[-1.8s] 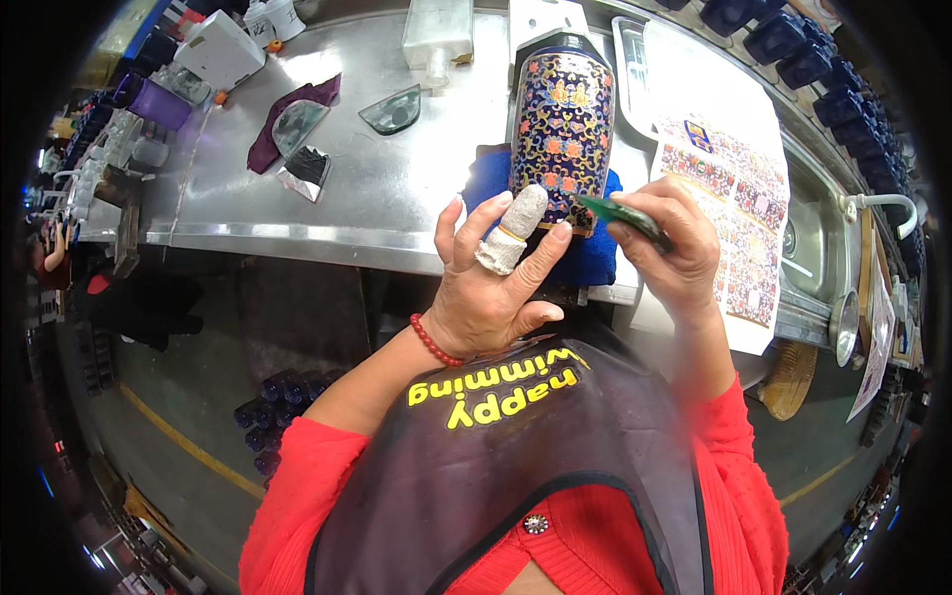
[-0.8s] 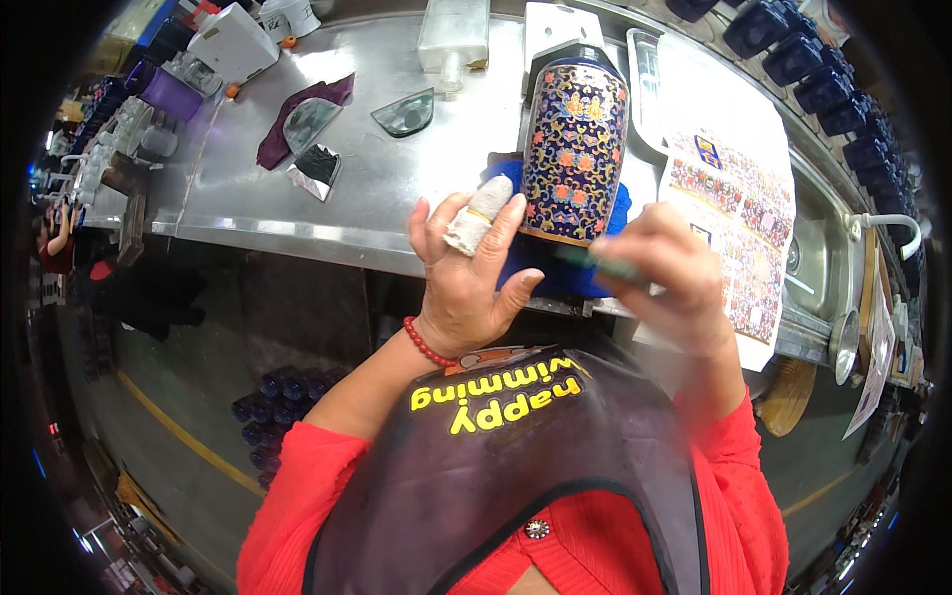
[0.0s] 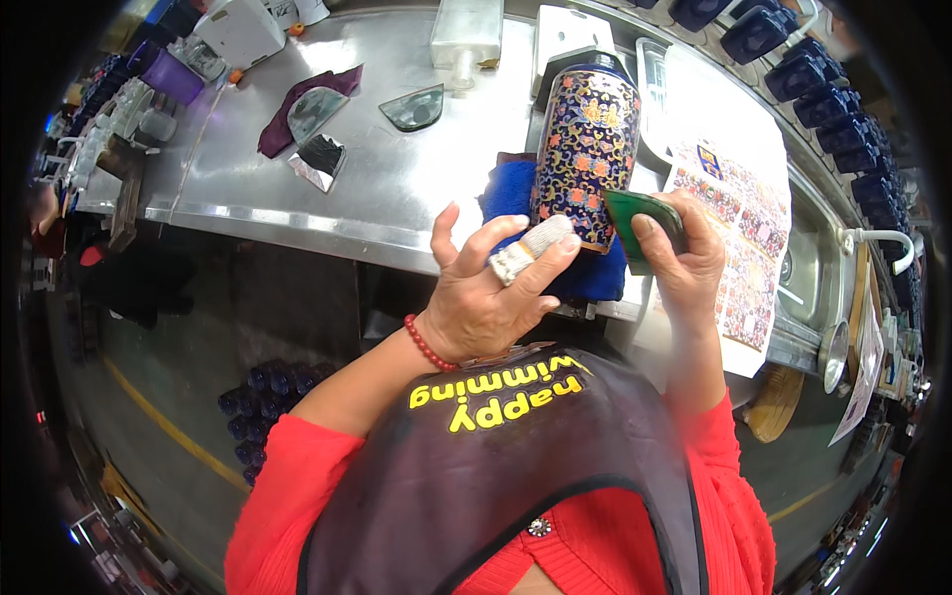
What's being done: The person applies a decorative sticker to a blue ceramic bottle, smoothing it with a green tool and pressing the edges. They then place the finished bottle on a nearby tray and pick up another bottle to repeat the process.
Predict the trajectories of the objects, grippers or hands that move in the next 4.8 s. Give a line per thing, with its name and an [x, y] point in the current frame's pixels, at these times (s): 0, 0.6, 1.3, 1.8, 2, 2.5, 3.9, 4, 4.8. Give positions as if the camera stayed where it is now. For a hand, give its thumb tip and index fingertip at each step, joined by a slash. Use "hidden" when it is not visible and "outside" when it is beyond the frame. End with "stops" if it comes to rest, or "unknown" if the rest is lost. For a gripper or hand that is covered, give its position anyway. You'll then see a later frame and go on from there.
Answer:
green scraper: [644, 226] [644, 226] [599, 257] [651, 157] [598, 300] [589, 278] [629, 192] [658, 165] [606, 236]
left hand: [557, 295]/[578, 247] [548, 274]/[554, 208] [558, 247]/[531, 156] [564, 251]/[559, 153] [565, 250]/[556, 155] [565, 255]/[540, 148] [580, 293]/[590, 199] [576, 277]/[580, 179] [561, 250]/[591, 169]
right hand: [633, 219]/[641, 206] [632, 220]/[642, 203] [604, 275]/[603, 254] [631, 156]/[635, 129] [605, 287]/[590, 266] [610, 289]/[601, 278] [615, 205]/[618, 177] [640, 160]/[654, 142] [616, 218]/[626, 201]

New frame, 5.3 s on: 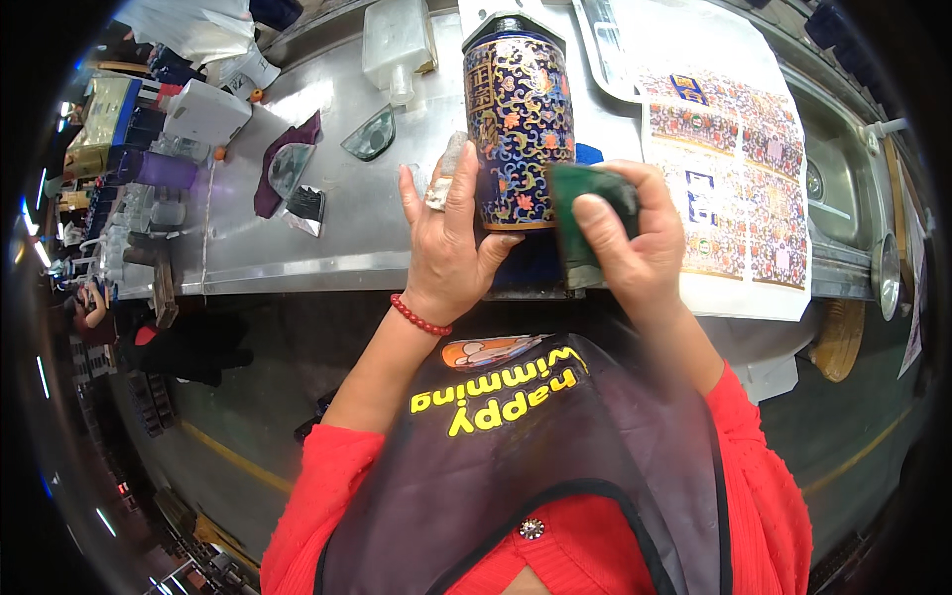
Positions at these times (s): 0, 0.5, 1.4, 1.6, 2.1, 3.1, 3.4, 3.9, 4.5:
green scraper: [592, 217] [603, 213] [511, 20] [546, 96] [543, 242] [542, 163] [533, 162] [575, 10] [578, 33]
left hand: [530, 237]/[471, 145] [534, 234]/[463, 144] [536, 239]/[478, 139] [542, 241]/[473, 139] [542, 235]/[495, 135] [540, 237]/[472, 145] [552, 245]/[505, 150] [550, 242]/[505, 159] [549, 240]/[496, 152]
right hand: [590, 195]/[601, 170] [593, 196]/[601, 174] [522, 68]/[511, 49] [554, 137]/[533, 112] [577, 225]/[560, 213] [543, 125]/[529, 103] [547, 131]/[524, 104] [558, 85]/[555, 61] [574, 72]/[567, 49]

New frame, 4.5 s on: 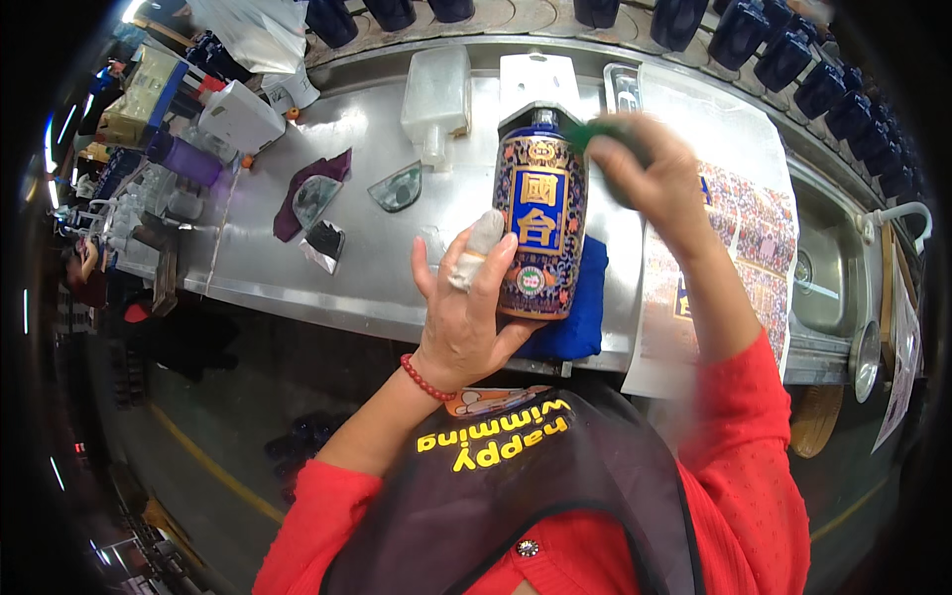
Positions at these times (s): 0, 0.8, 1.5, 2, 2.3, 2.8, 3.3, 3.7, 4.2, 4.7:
blue bottle with ornate decal: [538, 220] [537, 221] [538, 223] [537, 218] [539, 218] [538, 219] [539, 218] [536, 221] [528, 244] [475, 254]
green scraper: [607, 140] [600, 186] [625, 166] [576, 326] [574, 322] [604, 314] [605, 295] [632, 313] [576, 385] [562, 364]
left hand: [546, 320]/[514, 239] [543, 317]/[497, 222] [532, 319]/[484, 230] [515, 341]/[520, 311] [514, 339]/[518, 311] [525, 349]/[551, 338] [552, 323]/[558, 257] [502, 115]/[519, 122] [530, 118]/[546, 141] [364, 209]/[384, 178]
right hand: [596, 176]/[594, 154] [579, 228]/[576, 211] [597, 208]/[597, 184] [596, 334]/[587, 321] [598, 340]/[586, 321] [607, 326]/[604, 302] [600, 306]/[607, 284] [624, 306]/[620, 298] [591, 352]/[563, 345] [559, 367]/[552, 351]

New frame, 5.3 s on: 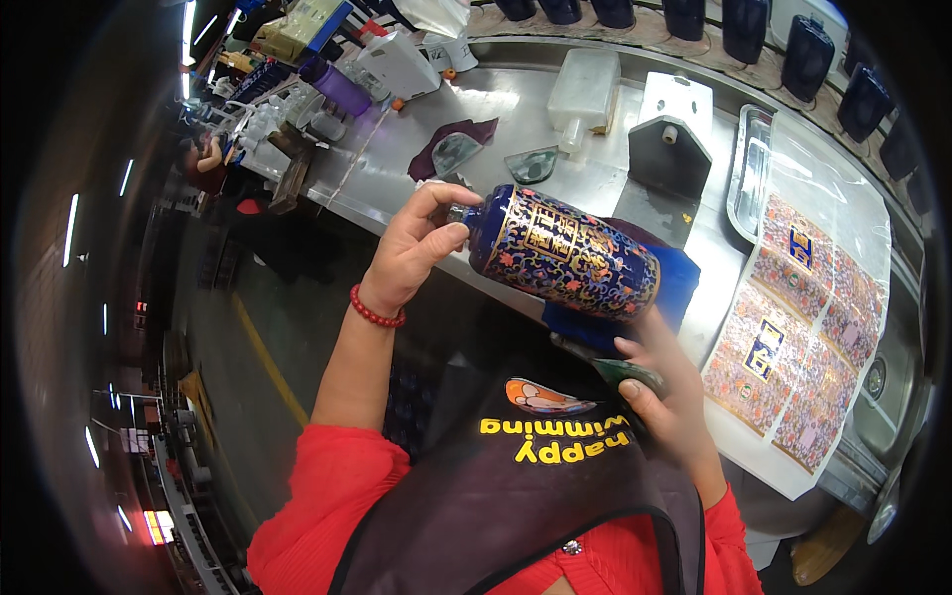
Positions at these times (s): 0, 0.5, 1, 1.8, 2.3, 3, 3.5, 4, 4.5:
blue bottle with ornate decal: [562, 253] [534, 275] [408, 320] [302, 327] [343, 309] [361, 338] [362, 347] [363, 360] [363, 360]
green scraper: [628, 373] [622, 386] [496, 402] [412, 229] hidden hidden hidden hidden hidden
left hand: [462, 233]/[474, 197] [419, 285]/[424, 248] [320, 349]/[318, 324] [348, 303]/[339, 300] [346, 307]/[342, 311] [349, 341]/[341, 347] [417, 309]/[405, 305] [495, 430]/[505, 436] [453, 356]/[458, 353]
right hand: [622, 383]/[621, 365] [613, 393]/[609, 375] [493, 414]/[492, 398] [405, 222]/[391, 210] [415, 196]/[393, 179] [427, 188]/[406, 162] [413, 191]/[392, 170] [405, 195]/[381, 190] [458, 270]/[435, 277]

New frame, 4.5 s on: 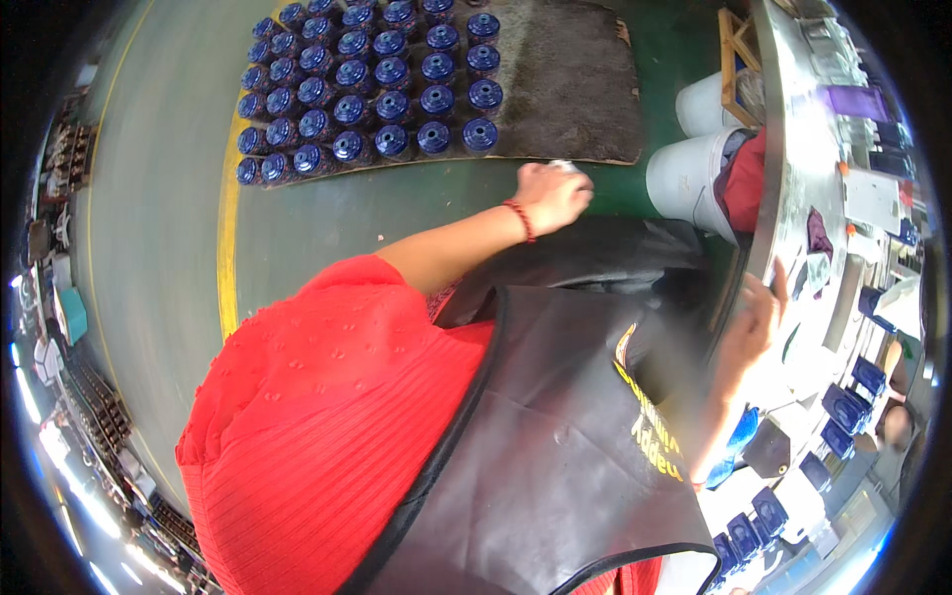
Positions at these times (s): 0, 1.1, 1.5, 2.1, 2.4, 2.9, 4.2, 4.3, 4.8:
gray-green scraper: [790, 323] [790, 323] [790, 323] [790, 323] [790, 323] [802, 280] hidden hidden hidden
plain blue bottle: hidden hidden hidden [854, 402] [835, 408] [834, 466] [777, 300] [774, 295] [769, 284]
left hand: [586, 196]/[582, 194] [827, 200]/[835, 233] [853, 300]/[853, 324] [748, 337]/[769, 332] [756, 304]/[778, 287] [771, 295]/[803, 286] [761, 363]/[824, 308] [759, 358]/[819, 303] [753, 346]/[805, 296]
right hand: [756, 303]/[752, 273] [700, 274]/[670, 238] [698, 319]/[688, 269] [823, 446]/[834, 440] [847, 424]/[854, 428] [844, 484]/[839, 491] [707, 486]/[711, 477] stops

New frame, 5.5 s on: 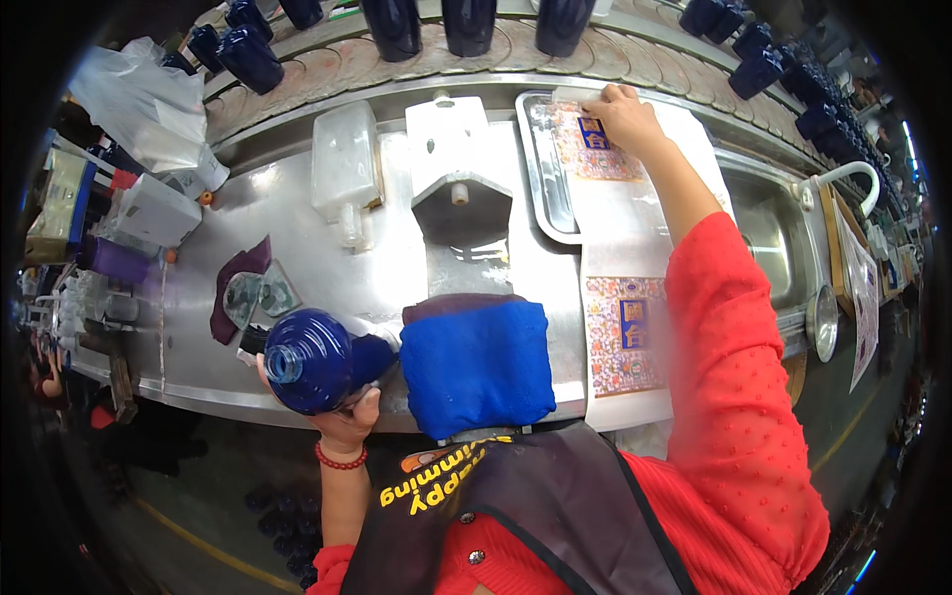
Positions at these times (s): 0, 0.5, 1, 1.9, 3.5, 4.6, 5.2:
plain blue bottle: [320, 361] [344, 355] [309, 324] [309, 319] [469, 292] [491, 341] [491, 341]
patterned decal with blue label: [595, 138] [597, 131] [611, 102] [650, 141] [674, 251] [685, 272] [731, 247]
left hand: [366, 391]/[279, 353] [397, 387]/[280, 359] [306, 346]/[263, 289] [350, 336]/[251, 297] [463, 262]/[417, 218] [661, 330]/[613, 266] [439, 281]/[439, 269]
right hand: [605, 121]/[590, 103] [599, 102]/[609, 92] [625, 57]/[630, 54] [667, 104]/[672, 103] [699, 229]/[724, 227] [740, 250]/[746, 237] [752, 252]/[759, 260]

